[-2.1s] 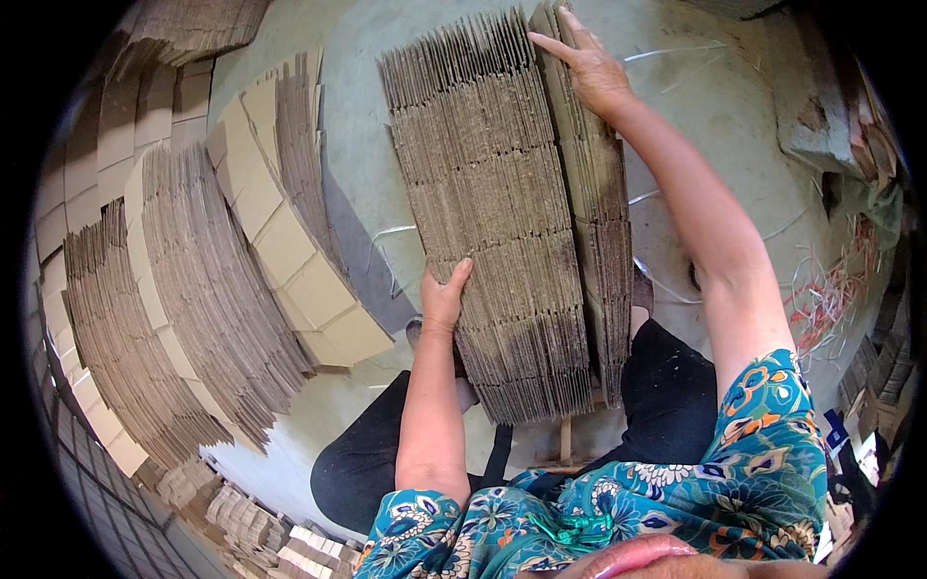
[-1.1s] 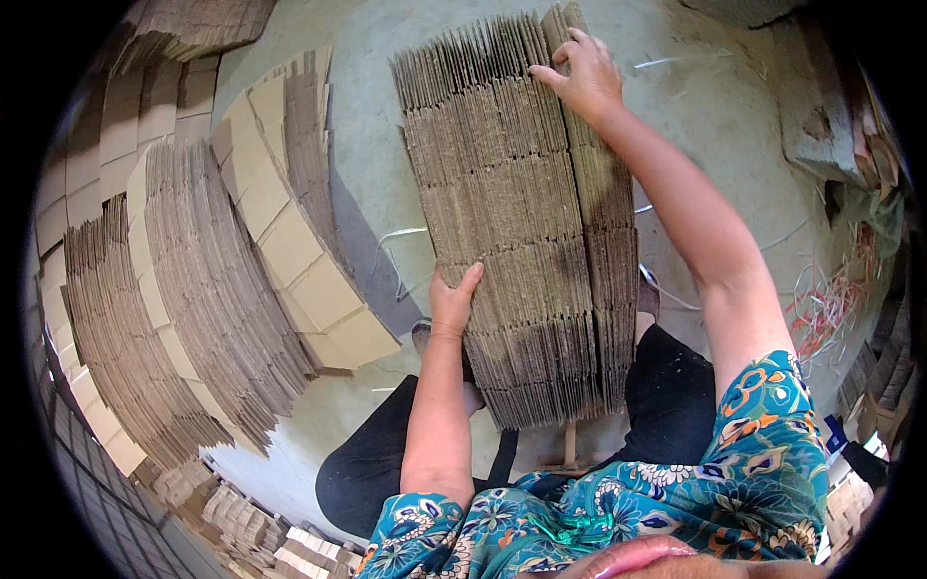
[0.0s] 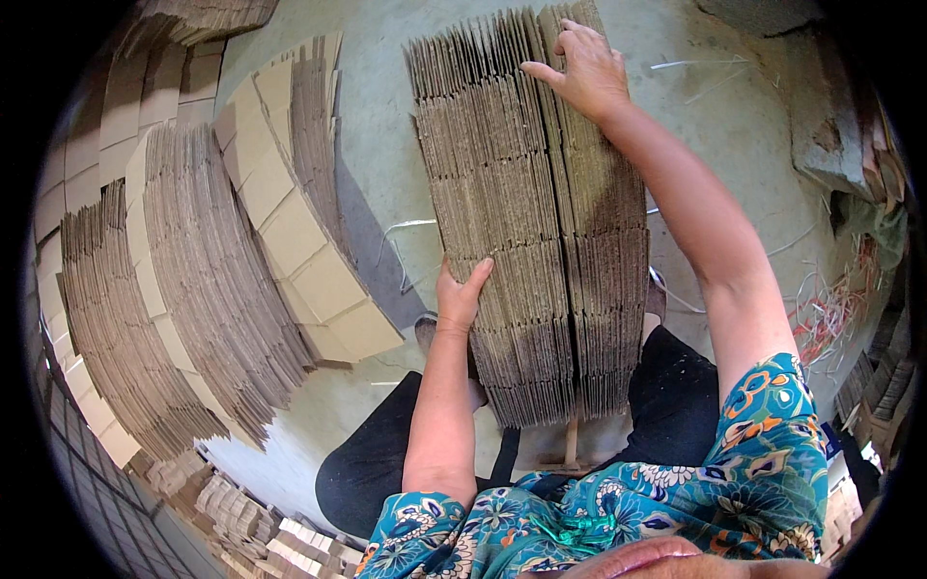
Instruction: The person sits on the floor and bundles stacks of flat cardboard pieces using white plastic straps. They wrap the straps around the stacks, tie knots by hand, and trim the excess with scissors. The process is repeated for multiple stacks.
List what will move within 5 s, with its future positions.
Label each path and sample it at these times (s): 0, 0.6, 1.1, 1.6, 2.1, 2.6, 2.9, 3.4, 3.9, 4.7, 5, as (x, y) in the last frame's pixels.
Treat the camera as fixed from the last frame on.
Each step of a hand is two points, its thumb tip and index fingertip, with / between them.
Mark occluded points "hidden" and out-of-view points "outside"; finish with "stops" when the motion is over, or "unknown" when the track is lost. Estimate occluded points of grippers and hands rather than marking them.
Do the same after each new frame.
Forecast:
large stack of flat cardboard: (536, 224) (537, 223) (539, 223) (549, 221) (549, 220) (546, 220) (544, 218) (548, 218) stops
right hand: (536, 64)/(565, 48) (555, 67)/(514, 49) (529, 66)/(535, 61) (530, 61)/(505, 36) (516, 70)/(500, 56) (475, 76)/(509, 50) (496, 63)/(471, 44) (496, 79)/(470, 71) (449, 91)/(480, 63) (481, 85)/(440, 79) (447, 88)/(459, 69)

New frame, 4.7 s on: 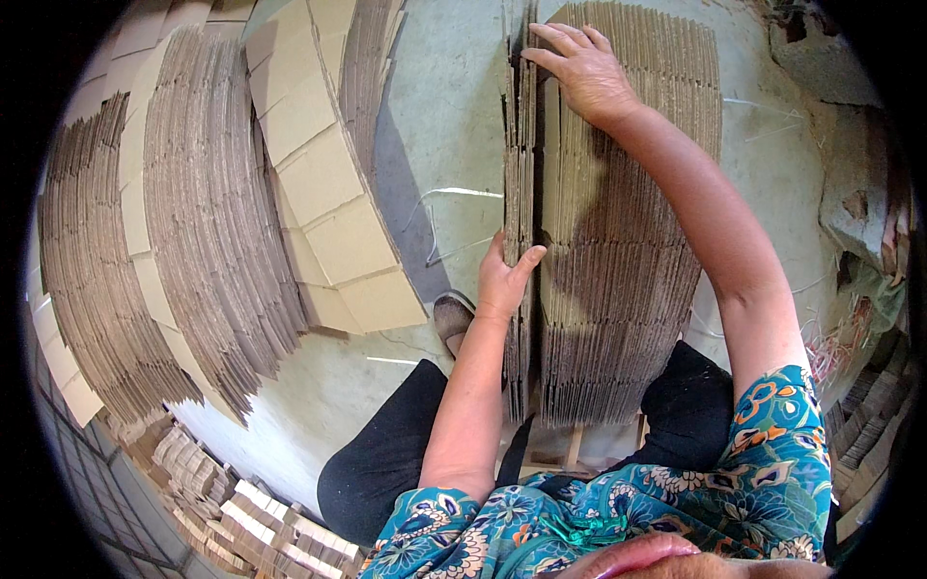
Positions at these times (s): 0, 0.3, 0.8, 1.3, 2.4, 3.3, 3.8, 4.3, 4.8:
large stack of flat cardboard: (608, 217) (608, 220) (605, 224) (611, 236) (609, 218) (606, 209) (610, 207) (613, 212) (615, 216)
thin batch of cardboard sheets: (319, 177) (319, 177) (312, 180) (294, 180) (292, 182) (287, 170) (255, 182) (326, 199) (484, 206)
left hand: (543, 247)/(510, 227) (528, 240)/(499, 230) (375, 232)/(336, 214) (328, 240)/(306, 222) (326, 223)/(296, 212) (316, 231)/(280, 219) (274, 251)/(248, 244) (333, 242)/(316, 224) (490, 282)/(472, 264)
right hand: (570, 67)/(530, 48) (537, 59)/(553, 45) (548, 64)/(558, 43) (449, 168)/(423, 141) (536, 273)/(545, 242) (535, 271)/(543, 246) (532, 269)/(541, 242) (529, 274)/(537, 247) (523, 268)/(534, 243)

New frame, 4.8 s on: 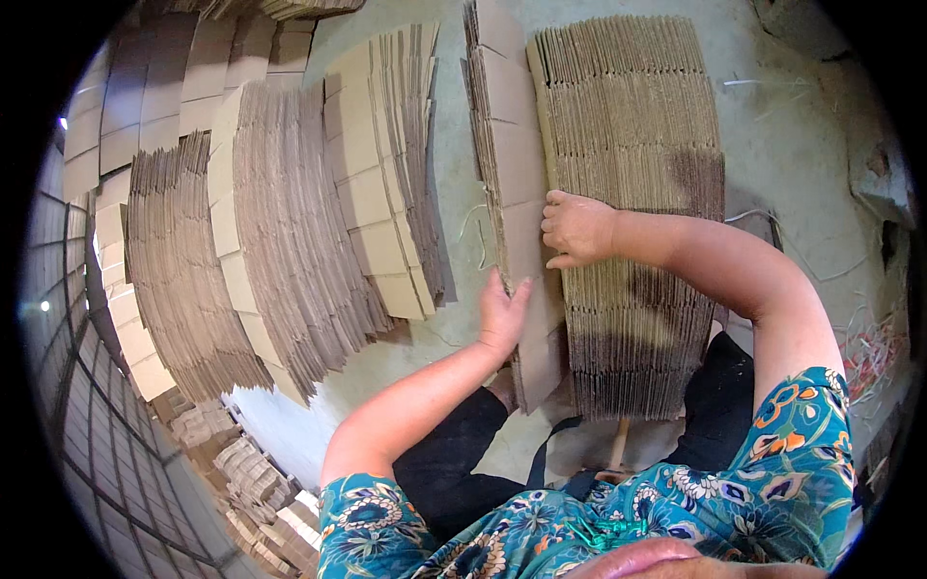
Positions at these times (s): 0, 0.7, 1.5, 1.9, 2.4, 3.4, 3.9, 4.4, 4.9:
large stack of flat cardboard: (634, 210) (624, 211) (623, 208) (622, 216) (596, 234) (609, 225) (606, 227) (595, 244) (601, 247)
thin batch of cardboard sheets: (513, 210) (532, 217) (535, 216) hidden hidden hidden hidden hidden hidden
white plastic strap: (475, 210) (475, 210) (475, 210) (475, 210) (475, 210) (681, 224) (698, 175) (662, 193) (521, 208)
left hand: (527, 279)/(513, 265) (564, 304)/(536, 284) (556, 310)/(539, 295) (553, 299)/(535, 283) (555, 258)/(540, 235) (671, 317)/(684, 270) (676, 313)/(687, 268) (541, 216)/(520, 182) (516, 217)/(515, 207)
right hand: (556, 265)/(566, 243) (545, 251)/(545, 222) (554, 246)/(549, 227) (692, 161)/(707, 126) (645, 238)/(673, 188) (692, 226)/(693, 213) (699, 159)/(703, 164) (661, 186)/(644, 180) (531, 206)/(527, 201)

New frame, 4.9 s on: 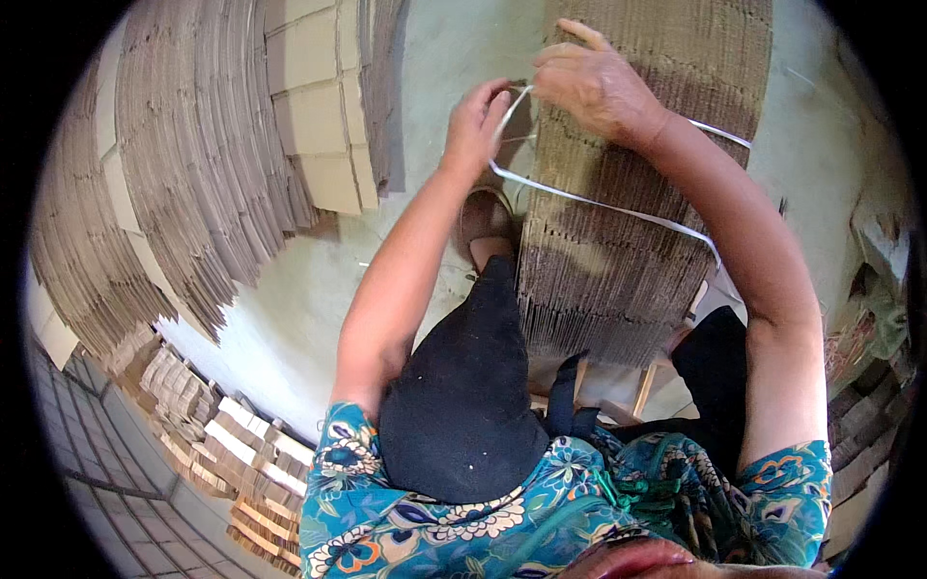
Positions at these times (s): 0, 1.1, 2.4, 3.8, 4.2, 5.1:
white plastic strap: (529, 90) (549, 86) (636, 101) (555, 75) (542, 72) (577, 87)
left hand: (513, 99)/(510, 87) (494, 58)/(494, 50) (538, 77)/(546, 61) (516, 64)/(534, 81) (533, 50)/(539, 71) (547, 75)/(546, 85)
right hand: (551, 92)/(548, 85) (545, 88)/(555, 83) (490, 76)/(493, 70) (575, 75)/(586, 76) (541, 87)/(554, 79) (598, 77)/(593, 61)

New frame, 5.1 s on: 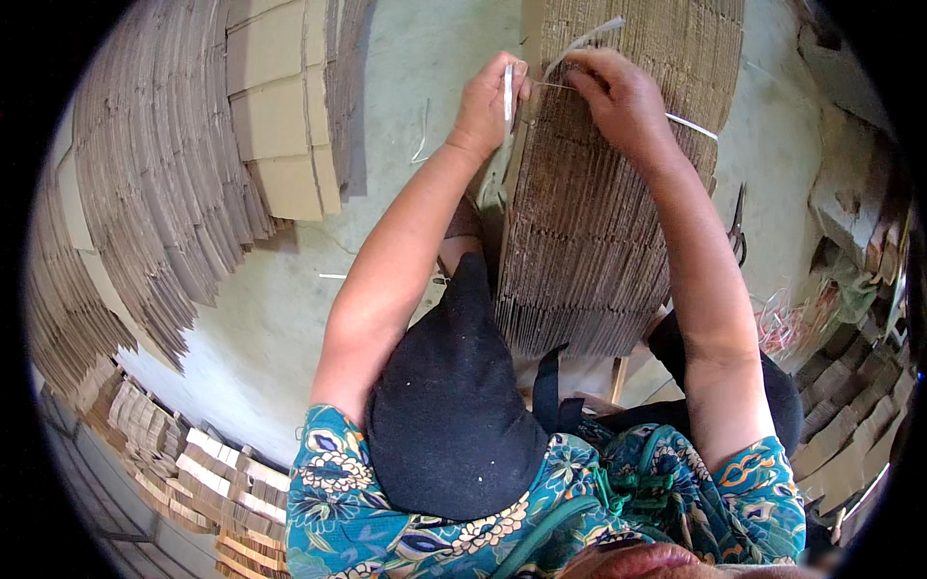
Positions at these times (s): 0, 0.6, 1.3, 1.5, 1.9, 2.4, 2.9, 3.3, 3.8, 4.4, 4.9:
white plastic strap: (547, 84) (522, 75) (538, 78) (535, 79) (532, 81) (613, 96) (633, 104) stops
white plastic strap: hidden hidden hidden hidden hidden (698, 254) (697, 210) (699, 203) (725, 233) (532, 251) (576, 202)
left hand: (521, 72)/(520, 82) (515, 72)/(511, 71) (528, 81)/(527, 76) (525, 75)/(532, 71) (509, 85)/(504, 78) (478, 116)/(471, 98) (464, 140)/(459, 131) (417, 148)/(409, 147) (465, 160)/(472, 159) (474, 149)/(484, 154) (512, 166)/(521, 155)
right hand: (575, 73)/(570, 58) (538, 78)/(533, 74) (540, 70)/(544, 65) (543, 68)/(544, 63) (561, 79)/(561, 72) (738, 39)/(734, 48) (657, 212)/(665, 205) (662, 201)/(663, 203) (708, 233)/(705, 231) (537, 225)/(541, 220) (418, 184)/(422, 176)

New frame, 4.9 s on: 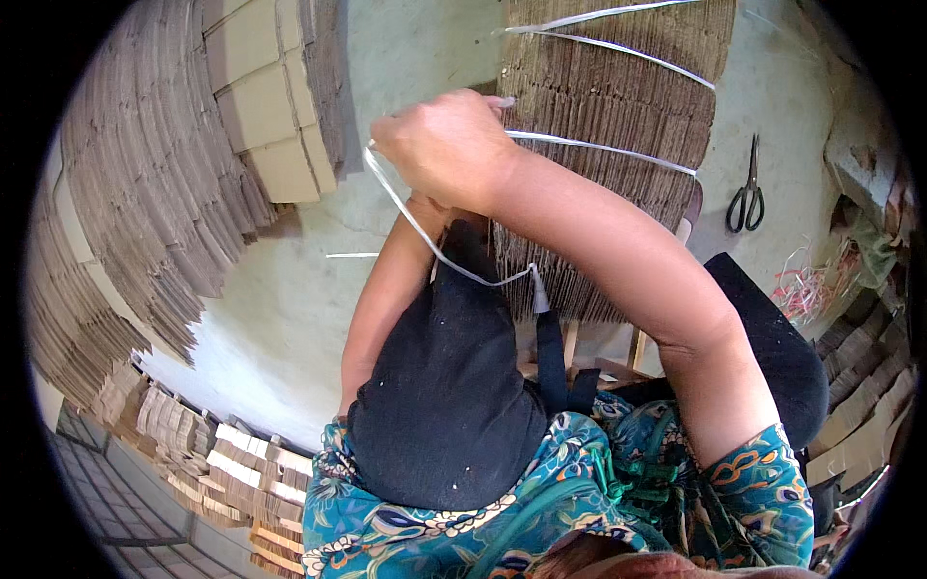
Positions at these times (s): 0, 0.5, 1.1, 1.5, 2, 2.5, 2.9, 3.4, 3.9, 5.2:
white plastic strap: (558, 140) (562, 130) (499, 128) (489, 110) (473, 113) (513, 122) (452, 107) (495, 114) (492, 118) (506, 135)
left hand: (501, 123)/(510, 111) (506, 139)/(511, 118) (493, 139)/(498, 125) (487, 115)/(485, 107) (459, 102)/(464, 106) (503, 117)/(497, 121) (508, 124)/(511, 115) (506, 112)/(506, 120) (498, 131)/(493, 126) (506, 125)/(515, 120)
right hand: (402, 149)/(405, 142) (363, 142)/(367, 139) (513, 96)/(521, 97) (520, 108)/(527, 110) (496, 132)/(508, 140) (534, 140)/(552, 134) (470, 123)/(482, 106) (532, 124)/(532, 114) (512, 126)/(513, 119) (528, 122)/(527, 120)

